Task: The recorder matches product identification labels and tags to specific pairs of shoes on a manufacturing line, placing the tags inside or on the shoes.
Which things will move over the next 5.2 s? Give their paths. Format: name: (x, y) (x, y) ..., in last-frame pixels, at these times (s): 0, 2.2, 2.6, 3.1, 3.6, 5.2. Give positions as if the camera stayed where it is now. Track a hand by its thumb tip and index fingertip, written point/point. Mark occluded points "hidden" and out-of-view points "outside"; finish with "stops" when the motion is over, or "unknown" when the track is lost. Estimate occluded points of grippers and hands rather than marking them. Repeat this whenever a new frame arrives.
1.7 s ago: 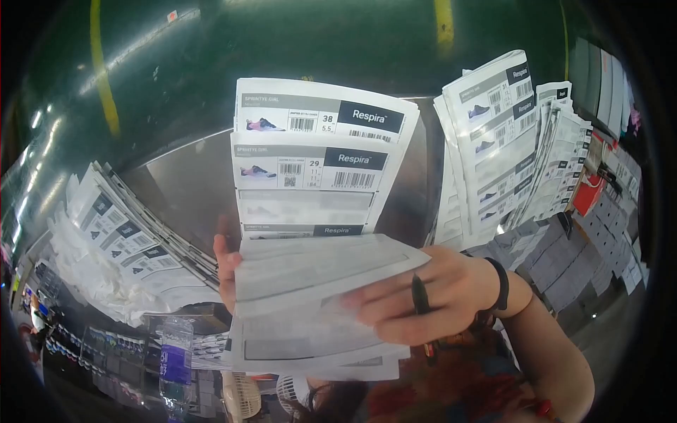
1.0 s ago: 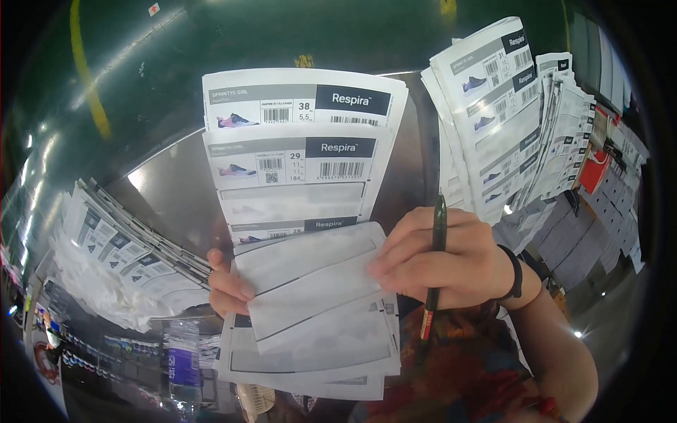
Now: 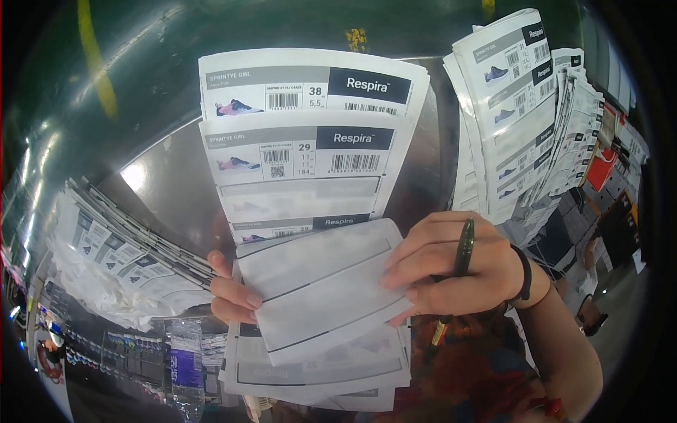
dark green pen: (457, 270) (562, 131) stops
Respira label sheet: (323, 290) (367, 212) stops

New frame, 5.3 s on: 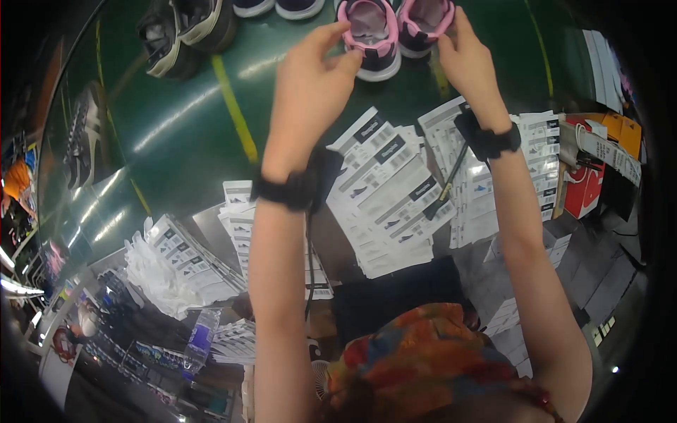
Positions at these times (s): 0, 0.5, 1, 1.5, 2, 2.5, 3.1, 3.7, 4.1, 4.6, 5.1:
pink and navy left sneaker: (369, 32) (452, 19) stops
pink and navy right sneaker: (423, 21) (456, 5) stops
pink and navy left sneaker: (254, 5) (254, 5) (254, 5) (254, 5) (254, 5) (254, 5) outside (240, 64) (241, 91) (249, 65) (215, 122)
pink and navy right sneaker: (299, 6) (299, 6) (299, 6) (299, 6) (299, 6) (299, 6) outside (296, 59) (317, 92) (302, 58) (344, 86)
brown striped left sneaker: (163, 39) (163, 39) (163, 39) (163, 39) (163, 39) (163, 39) (121, 67) (131, 76) stops
brown striped right sneaker: (204, 21) (204, 21) (204, 21) (204, 21) (204, 21) (204, 21) (152, 55) (160, 42) stops
Respira shoe label: hidden hidden hidden (283, 301) (402, 222) (429, 80) outside stops
Respira label sheet: (241, 238) (259, 258) (269, 275) (296, 299) (279, 255) (273, 252) stops
left hand: (333, 58)/(320, 32) (246, 249)/(232, 254) (274, 314)/(264, 312) (287, 325)/(281, 320) (255, 262)/(234, 236) (299, 56)/(279, 27) (158, 108)/(138, 110) (254, 60)/(241, 42) (229, 41)/(228, 38) (246, 87)/(245, 73) (222, 106)/(207, 71)
right hand: (444, 32)/(452, 13) (297, 250)/(295, 232) (266, 320)/(258, 308) (286, 309)/(285, 305) (415, 246)/(422, 236) (467, 84)/(480, 73) outside (295, 39)/(290, 21) (269, 30)/(273, 28) (298, 71)/(291, 56) (367, 71)/(356, 22)

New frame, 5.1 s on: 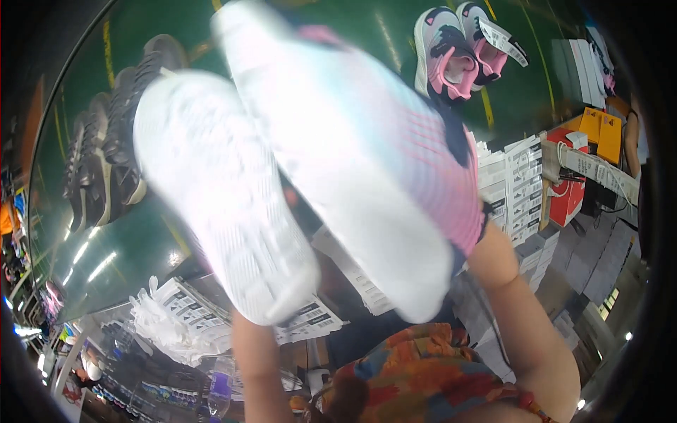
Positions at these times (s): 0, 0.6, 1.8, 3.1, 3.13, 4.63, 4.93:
pink and navy left sneaker: (224, 196) (344, 92) stops
pink and navy right sneaker: (349, 159) (304, 96) hidden hidden hidden (400, 49) (400, 49)
Respira shoe label: hidden hidden (261, 307) (258, 302) (258, 303) (288, 361) (320, 356)
Respira label sheet: (307, 315) (307, 315) (278, 310) (282, 301) (281, 302) (275, 284) (281, 292)
left hand: (230, 180)/(208, 140) (237, 209)/(224, 183) (267, 302)/(249, 277) (270, 301)/(246, 273) (270, 301)/(246, 273) (283, 309)/(242, 296) (299, 349)/(272, 320)
right hand: (370, 144)/(358, 93) (315, 157)/(314, 126) (302, 278)/(298, 278) (317, 273)/(291, 270) (319, 273)/(292, 269) (345, 330)/(352, 316) (372, 313)/(382, 298)

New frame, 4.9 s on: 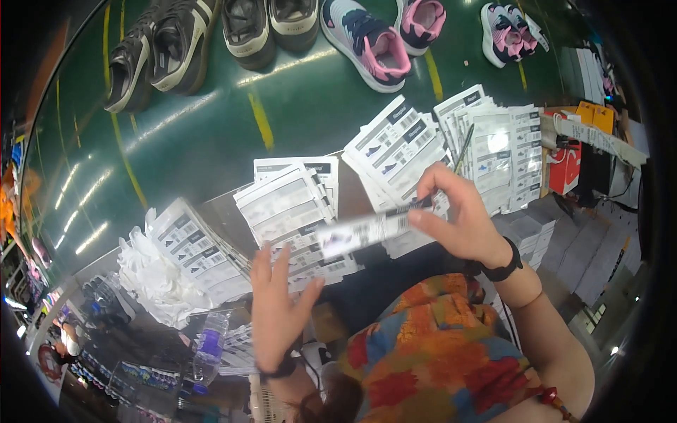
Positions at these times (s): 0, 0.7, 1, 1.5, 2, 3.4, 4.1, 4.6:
Respira shoe label: (376, 228) outside (469, 10) stops
stack of Respira label sheets: (238, 349) (238, 349) (238, 349) (238, 349) hidden (250, 364) (250, 401) (243, 403)
right hand: (411, 213)/(420, 197) (428, 4)/(465, 6) (476, 114)/(496, 95) (463, 234)/(472, 218) (444, 258)/(444, 259) (313, 305)/(298, 283) (327, 383)/(301, 379) (276, 346)/(266, 338)

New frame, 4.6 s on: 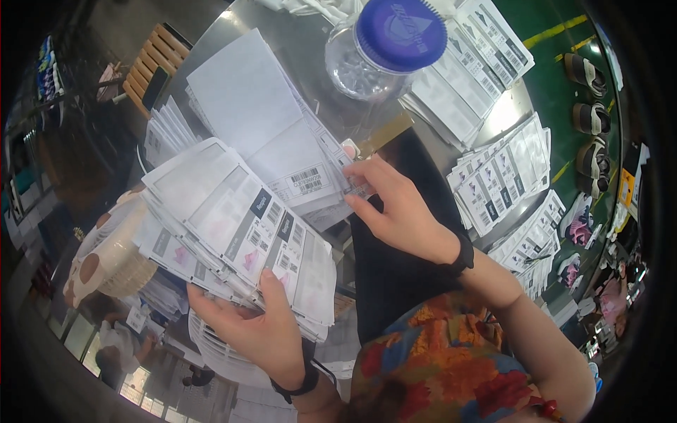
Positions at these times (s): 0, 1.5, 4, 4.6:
stack of Respira label sheets: (243, 233) (307, 243) hidden hidden
white barcode sheet: (270, 127) (179, 141) (523, 219) (523, 219)
left hand: (259, 273)/(195, 267) (234, 236)/(162, 193) (364, 232)/(356, 225) (457, 191)/(453, 188)
right hand: (352, 200)/(350, 176) (243, 226)/(244, 208) (387, 358)/(387, 350) (490, 309)/(484, 307)

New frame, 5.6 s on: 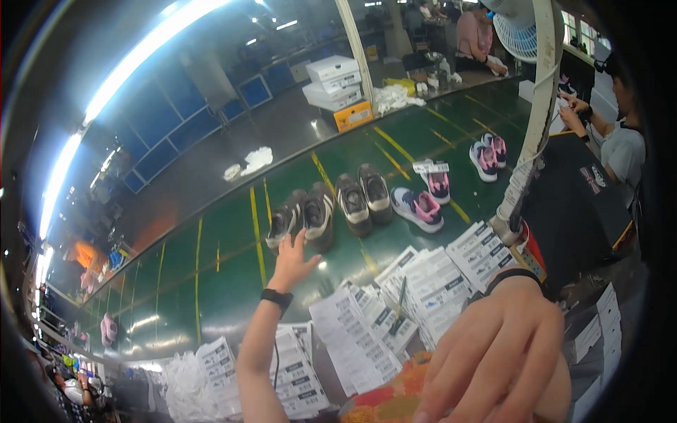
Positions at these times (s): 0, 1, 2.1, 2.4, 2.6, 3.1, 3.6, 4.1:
brown striped left sneaker: (352, 203) (352, 203) (368, 187) (369, 189) (349, 203) (304, 223) (312, 228) (312, 228)
brown striped right sneaker: (374, 194) (374, 194) (389, 177) (389, 179) (373, 197) (331, 222) (340, 251) (336, 225)
pair of brown striped sneakers: (303, 219) (228, 280) (235, 279) stops
left hand: (320, 259)/(306, 234) (221, 300)/(213, 301) (407, 214)/(401, 191) (406, 209)/(394, 199) (373, 231)/(364, 219) (324, 266)/(325, 240) (378, 302)/(359, 297) (347, 293)/(336, 262)
right hand: outside outside (555, 371)/(541, 379) (552, 365)/(537, 373) (553, 369)/(537, 379) (420, 297)/(409, 289) (355, 267)/(354, 261) (356, 234)/(355, 229)

